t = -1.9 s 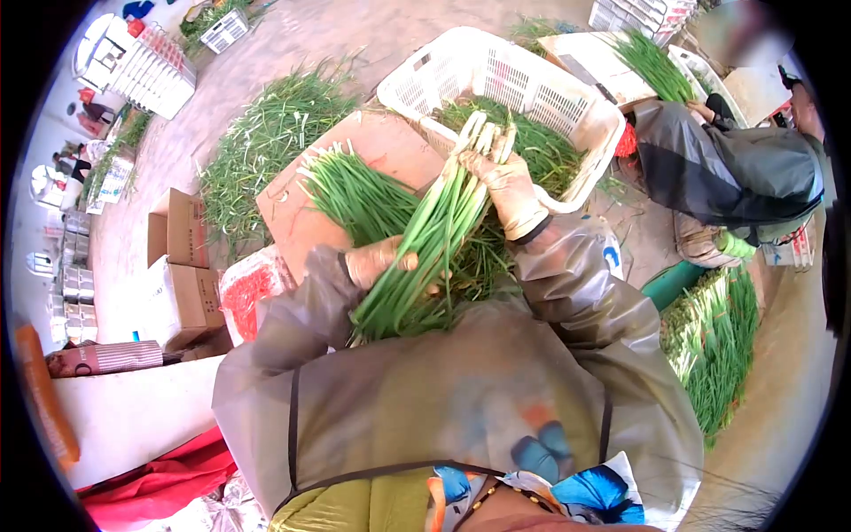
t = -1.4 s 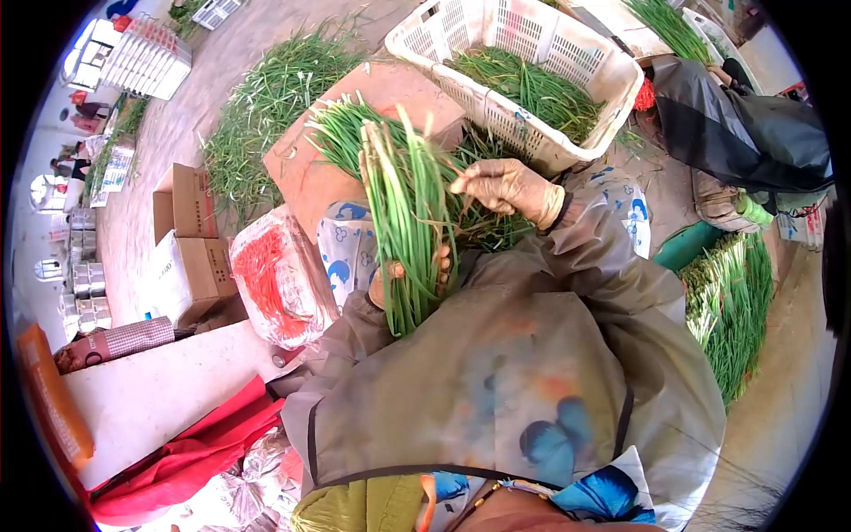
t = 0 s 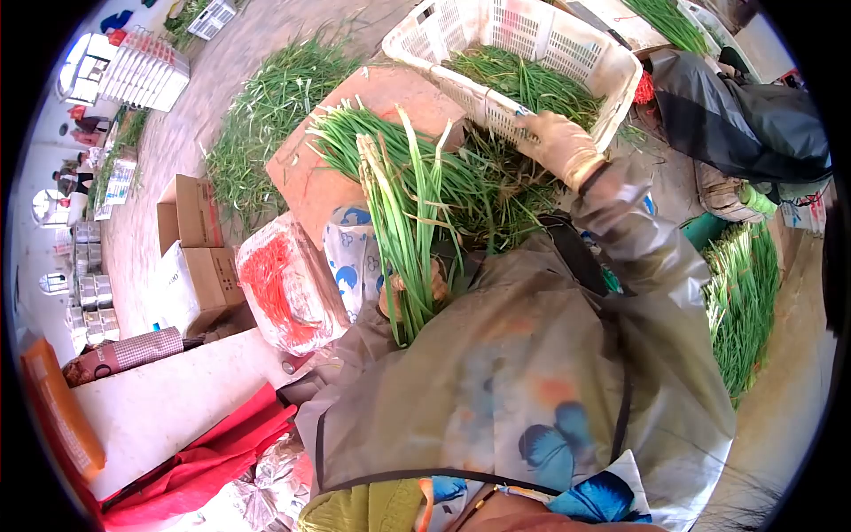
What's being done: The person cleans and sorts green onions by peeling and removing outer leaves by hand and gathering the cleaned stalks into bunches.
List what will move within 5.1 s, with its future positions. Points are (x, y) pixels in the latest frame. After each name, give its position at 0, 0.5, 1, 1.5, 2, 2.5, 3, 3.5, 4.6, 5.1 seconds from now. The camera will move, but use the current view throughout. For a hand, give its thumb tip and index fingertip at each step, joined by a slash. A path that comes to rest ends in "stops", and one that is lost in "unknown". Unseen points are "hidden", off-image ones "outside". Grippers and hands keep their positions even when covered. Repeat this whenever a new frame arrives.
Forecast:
bunch of unpeeled green onions: (406, 226) (414, 231) (390, 236) (354, 232) (408, 195) (402, 200) (408, 193) (376, 212) (404, 205) (368, 204)
bunch of peeled green onions: hidden hidden (461, 167) (503, 143) (442, 203) (450, 204) (460, 206) (484, 150) (451, 214) (460, 227)
left hand: (403, 279)/(420, 275) (405, 282)/(432, 278) (387, 292)/(431, 254) (374, 281)/(393, 244) (437, 226)/(432, 203) (424, 231)/(423, 212) (432, 237)/(431, 215) (405, 263)/(423, 217) (429, 251)/(435, 211) (376, 207)/(377, 176)
right hand: (518, 136)/(515, 123) (521, 84)/(517, 80) (485, 106)/(477, 108) (522, 93)/(517, 95) (453, 182)/(441, 164) (567, 111)/(566, 105) (463, 157)/(445, 153) (498, 79)/(493, 83) (443, 161)/(445, 160) (457, 200)/(451, 178)

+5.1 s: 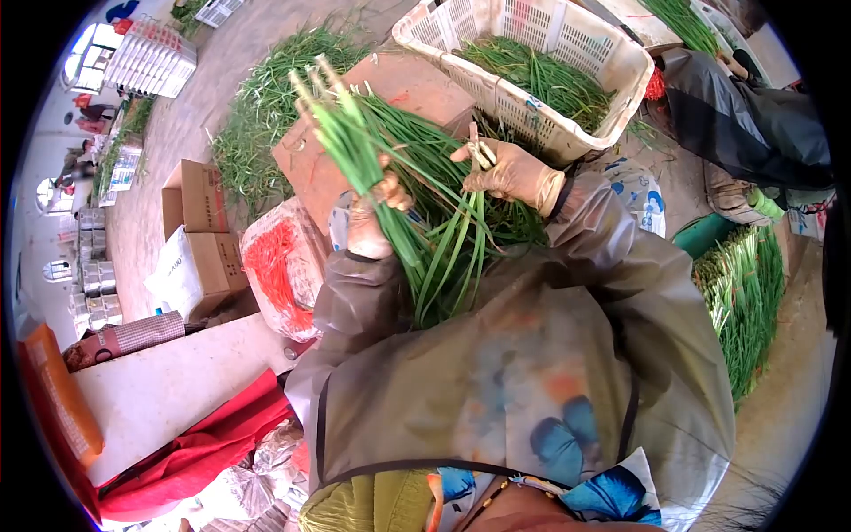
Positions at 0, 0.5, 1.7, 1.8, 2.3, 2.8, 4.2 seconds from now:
bunch of unpeeled green onions: (375, 186) (423, 173) (393, 175) (404, 165) (422, 168) (419, 181) (395, 197)
bunch of peeled green onions: (468, 213) (471, 213) (523, 147) (508, 155) (538, 151) (544, 136) (551, 163)
left hand: (383, 189)/(385, 159) (444, 201)/(439, 173) (408, 198)/(411, 170) (431, 190)/(432, 165) (445, 197)/(442, 176) (434, 219)/(437, 201) (398, 223)/(421, 185)
right hand: (465, 185)/(460, 163) (459, 185)/(457, 168) (514, 79)/(507, 91) (490, 95)/(487, 106) (498, 93)/(496, 98) (521, 78)/(524, 68) (521, 103)/(525, 98)

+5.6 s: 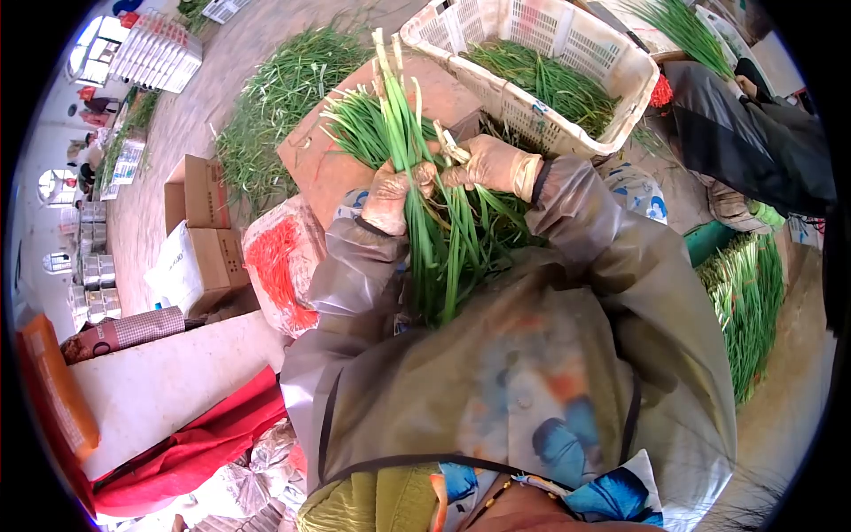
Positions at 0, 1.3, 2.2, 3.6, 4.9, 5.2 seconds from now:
bunch of unpeeled green onions: (410, 166) (425, 177) (339, 211) (427, 208) (425, 193) (394, 194)
bunch of peeled green onions: (461, 213) (515, 182) (570, 137) (519, 196) (475, 203) (505, 189)
left hand: (431, 170)/(430, 150) (427, 186)/(450, 168) (347, 210)/(351, 179) (432, 207)/(436, 199) (440, 197)/(435, 179) (418, 201)/(415, 186)
right hand: (441, 183)/(450, 179) (467, 119)/(466, 122) (562, 56)/(552, 59) (493, 153)/(483, 155) (461, 185)/(450, 154) (504, 152)/(494, 140)

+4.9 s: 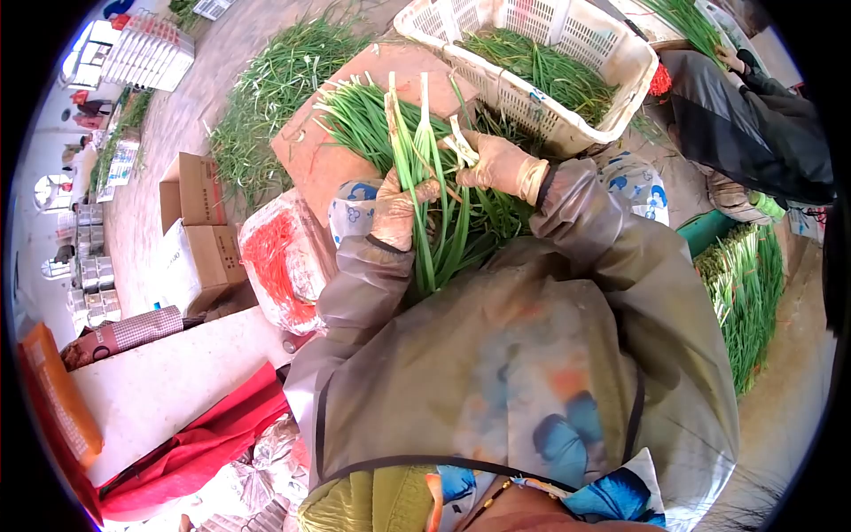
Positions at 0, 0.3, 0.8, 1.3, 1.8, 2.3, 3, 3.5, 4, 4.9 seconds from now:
bunch of unpeeled green onions: (420, 184) (388, 185) (422, 182) (413, 188) (404, 194) (400, 188) (397, 187) (416, 191) (435, 187) (408, 200)
bunch of peeled green onions: (472, 193) (502, 178) (474, 187) (510, 191) (534, 160) (480, 198) (577, 103) (535, 157) (507, 174) (550, 164)
left hand: (436, 187)/(430, 169) (412, 191)/(410, 177) (438, 184)/(437, 165) (434, 191)/(433, 181) (406, 182)/(402, 176) (417, 184)/(417, 176) (414, 186)/(411, 169) (419, 176)/(445, 157) (442, 192)/(437, 178) (417, 206)/(415, 200)
right hand: (457, 175)/(445, 144) (501, 140)/(490, 128) (447, 140)/(451, 133) (485, 169)/(484, 166) (507, 113)/(507, 100) (464, 166)/(469, 152) (612, 36)/(606, 36) (507, 107)/(497, 102) (470, 135)/(469, 129) (520, 113)/(524, 107)

